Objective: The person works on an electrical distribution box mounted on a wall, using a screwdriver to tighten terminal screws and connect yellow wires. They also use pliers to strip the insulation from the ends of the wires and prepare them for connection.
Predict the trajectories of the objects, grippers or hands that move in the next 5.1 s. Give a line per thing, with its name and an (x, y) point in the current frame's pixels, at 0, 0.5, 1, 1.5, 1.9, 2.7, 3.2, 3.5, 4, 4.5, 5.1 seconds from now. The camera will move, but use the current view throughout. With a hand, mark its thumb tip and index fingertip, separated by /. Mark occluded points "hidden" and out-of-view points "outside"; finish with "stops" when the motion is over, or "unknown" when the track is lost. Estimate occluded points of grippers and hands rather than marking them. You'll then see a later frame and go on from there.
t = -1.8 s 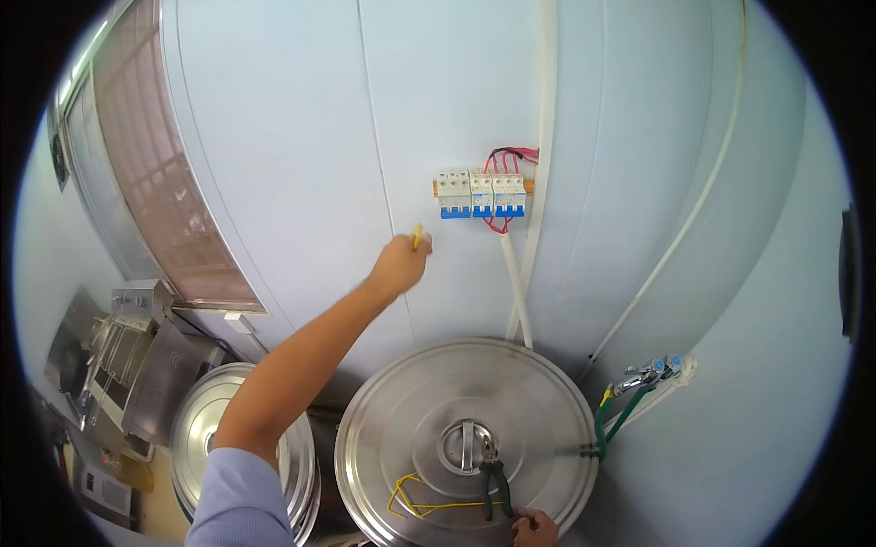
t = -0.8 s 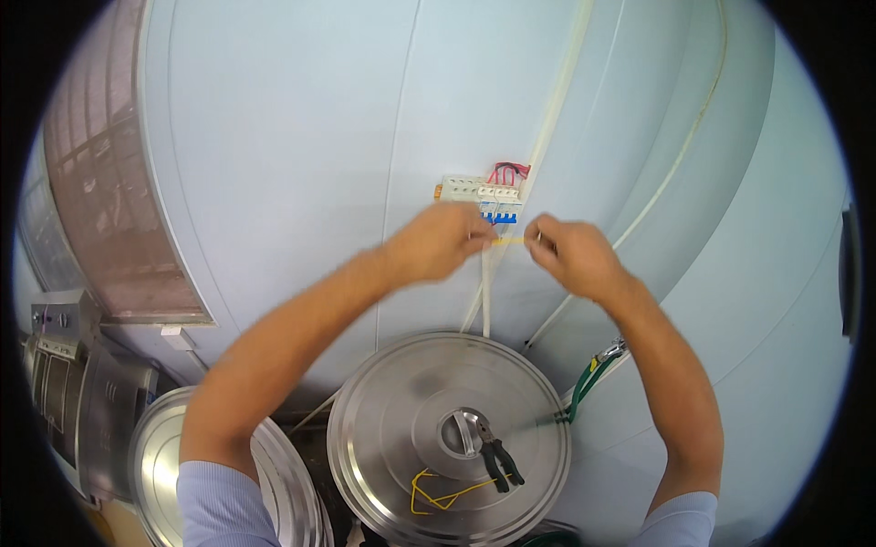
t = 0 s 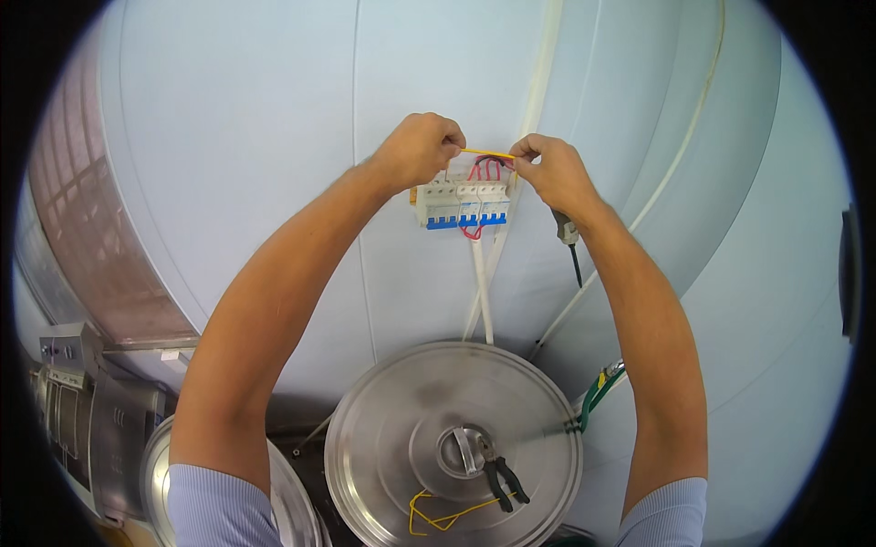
short bent yellow wire: (486, 152) (486, 146) (483, 148) (482, 150) (481, 159) (480, 163) (467, 148) (483, 158) stops
gray-handled screwdriver: (567, 231) (556, 332) (586, 470) (573, 485) (565, 491) (550, 506) (574, 473) (564, 485) (563, 482) (524, 272) (486, 235)
left hand: (455, 150)/(455, 154) (450, 147)/(449, 147) (450, 151)/(450, 148) (452, 155)/(449, 155) (454, 158)/(452, 156) (451, 163)/(451, 162) (439, 151)/(438, 149) (451, 158)/(453, 156) (452, 164)/(453, 163) stops
right hand: (523, 162)/(519, 158) (544, 236)/(536, 244) (605, 428)/(600, 426) (597, 454)/(592, 451) (588, 460)/(584, 456) (566, 480)/(563, 475) (594, 463)/(594, 454) (585, 474)/(586, 463) (572, 478)/(584, 463) (532, 302)/(553, 283) (487, 257)/(500, 236)

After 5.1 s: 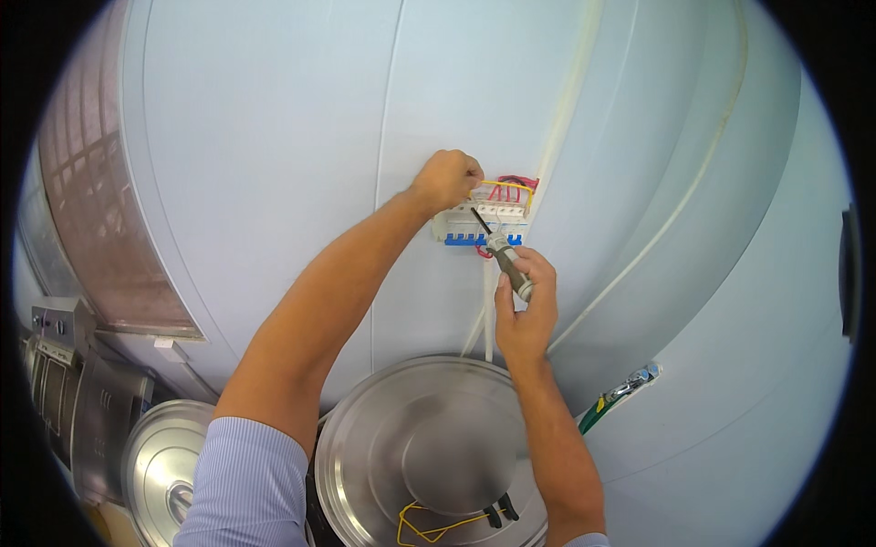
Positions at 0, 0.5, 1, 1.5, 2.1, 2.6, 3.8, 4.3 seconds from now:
left hand: (474, 182)/(476, 181) (477, 182)/(478, 182) (478, 181)/(479, 179) (475, 182)/(474, 179) (474, 182)/(474, 179) (474, 167)/(471, 164) (477, 179)/(477, 178) (475, 181)/(475, 179)
right hand: (503, 279)/(519, 260) (495, 286)/(513, 260) (512, 276)/(540, 255) (497, 260)/(533, 233) (492, 278)/(518, 253) (497, 275)/(514, 243) (499, 268)/(520, 245) (503, 279)/(525, 255)

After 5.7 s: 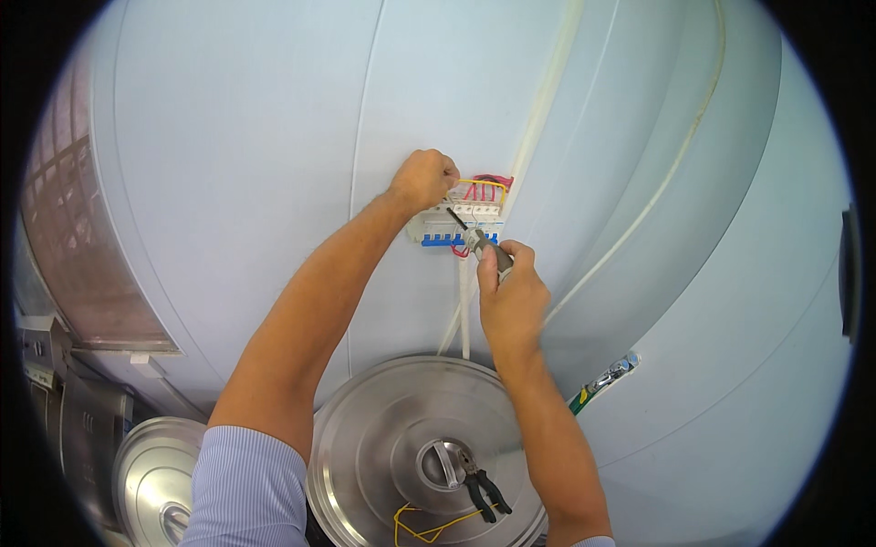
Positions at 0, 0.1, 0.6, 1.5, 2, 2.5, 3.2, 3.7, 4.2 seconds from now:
short bent yellow wire: (479, 182) (474, 182) (474, 181) (476, 181) (474, 180) (476, 182) (301, 348) (347, 518) (367, 525)
gray-handled screwdriver: (480, 245) (475, 243) (471, 250) (464, 252) (473, 251) (469, 244) (532, 342) (461, 495) (455, 494)
left hand: (451, 181)/(450, 179) (448, 181)/(448, 178) (448, 181)/(448, 179) (450, 183)/(448, 179) (447, 181)/(446, 180) (450, 181)/(448, 180) (317, 371)/(324, 368) (376, 525)/(376, 524) (400, 526)/(402, 519)
right hand: (482, 264)/(511, 247) (480, 267)/(507, 249) (470, 258)/(497, 233) (455, 266)/(484, 253) (467, 268)/(490, 251) (475, 273)/(483, 247) (549, 374)/(560, 349) (469, 525)/(477, 505) (445, 519)/(447, 501)

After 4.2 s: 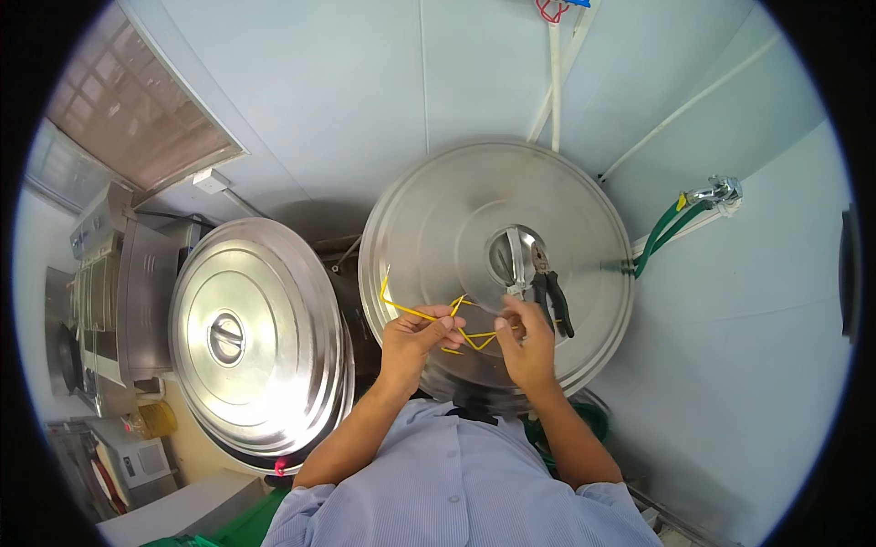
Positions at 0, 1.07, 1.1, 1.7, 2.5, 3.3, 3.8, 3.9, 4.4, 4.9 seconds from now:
short bent yellow wire: (411, 310) (451, 326) (451, 327) (459, 321) (412, 323) (437, 283) (421, 286) (414, 283) stops
dark-handled pliers: (545, 282) (545, 282) (545, 282) (545, 282) (544, 277) (561, 312) (510, 317) (509, 316) (504, 315) (502, 322)
left hand: (447, 318)/(451, 309) (394, 302)/(406, 332) (396, 301)/(408, 332) (409, 298)/(437, 309) (445, 338)/(450, 333) (479, 311)/(481, 299) (469, 308)/(472, 297) (465, 304)/(466, 289) (459, 306)/(462, 290) (455, 311)/(460, 294)
right hand: (500, 321)/(507, 299) (478, 310)/(472, 320) (479, 309)/(474, 318) (497, 304)/(488, 313) (539, 302)/(565, 280) (545, 363)/(527, 335) (525, 356)/(517, 326) (517, 359)/(517, 321) (516, 357)/(516, 319) (517, 357)/(514, 335)

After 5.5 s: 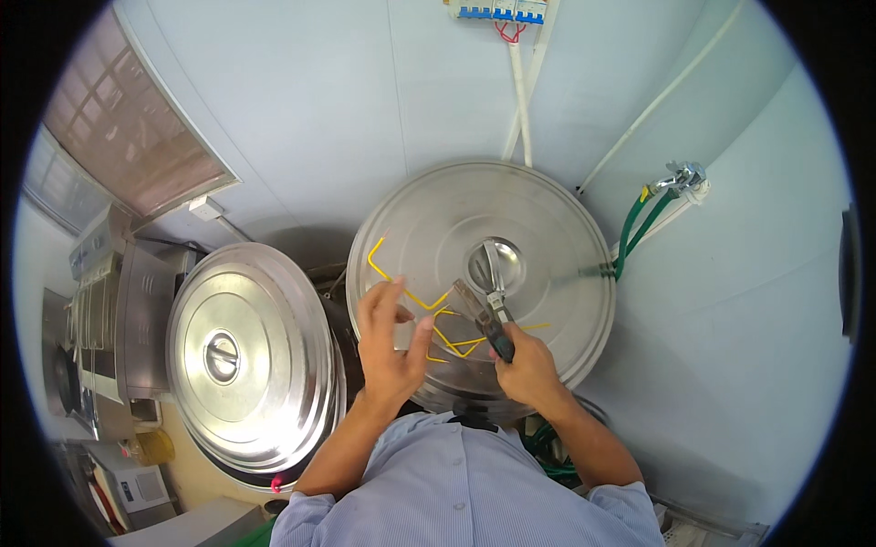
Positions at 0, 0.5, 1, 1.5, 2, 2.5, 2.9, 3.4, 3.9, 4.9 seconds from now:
short bent yellow wire: (400, 286) (382, 299) (381, 296) (384, 293) (383, 292) (382, 292) (365, 300) (364, 271) (351, 271) (349, 281)
dark-handled pliers: (487, 321) (481, 328) (479, 324) (480, 323) (479, 324) (482, 327) (479, 342) (491, 319) (467, 337) (466, 342)
left hand: (428, 320)/(404, 286) (428, 319)/(426, 310) (429, 314)/(429, 306) (425, 315)/(428, 302) (423, 320)/(427, 304) (419, 324)/(427, 303) (413, 316)/(420, 301) (399, 283)/(405, 279) (409, 291)/(408, 279) (410, 306)/(409, 292)
right hand: (502, 354)/(500, 337) (496, 359)/(494, 340) (499, 356)/(493, 332) (501, 356)/(496, 331) (501, 357)/(495, 333) (503, 360)/(496, 335) (491, 380)/(478, 363) (503, 359)/(491, 324) (489, 394)/(456, 368) (492, 395)/(461, 375)

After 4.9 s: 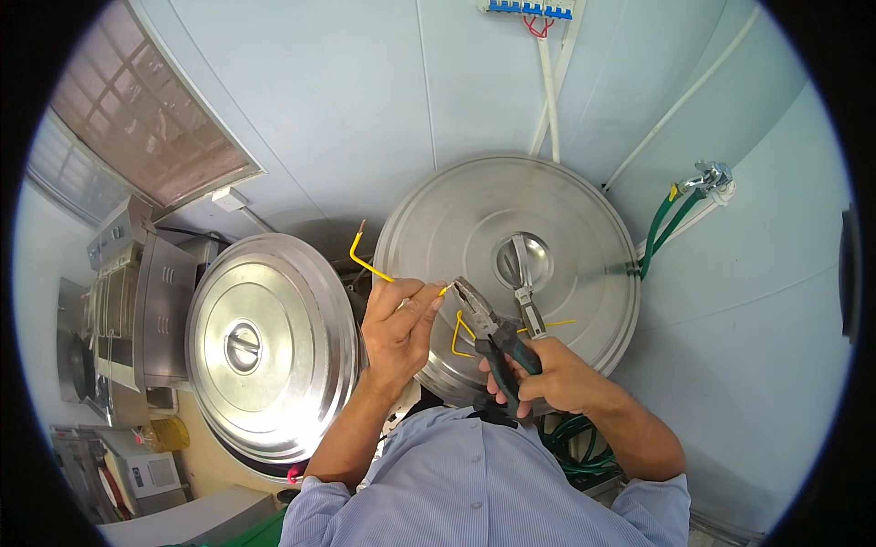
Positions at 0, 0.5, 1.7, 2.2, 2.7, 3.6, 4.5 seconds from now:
short bent yellow wire: (379, 273) (383, 278) (393, 275) (380, 293) (380, 303) (378, 313) (384, 323)
dark-handled pliers: (495, 338) (487, 348) (491, 309) (491, 311) (498, 317) (499, 316) (503, 322)
left hand: (440, 300)/(440, 285) (439, 299)/(441, 288) (436, 299)/(441, 270) (427, 309)/(437, 280) (433, 309)/(442, 281) (438, 320)/(444, 302) (436, 323)/(449, 306)
right hand: (519, 391)/(488, 371) (511, 403)/(481, 387) (499, 355)/(508, 292) (507, 356)/(519, 289) (513, 356)/(520, 293) (518, 357)/(519, 288) (526, 361)/(520, 292)

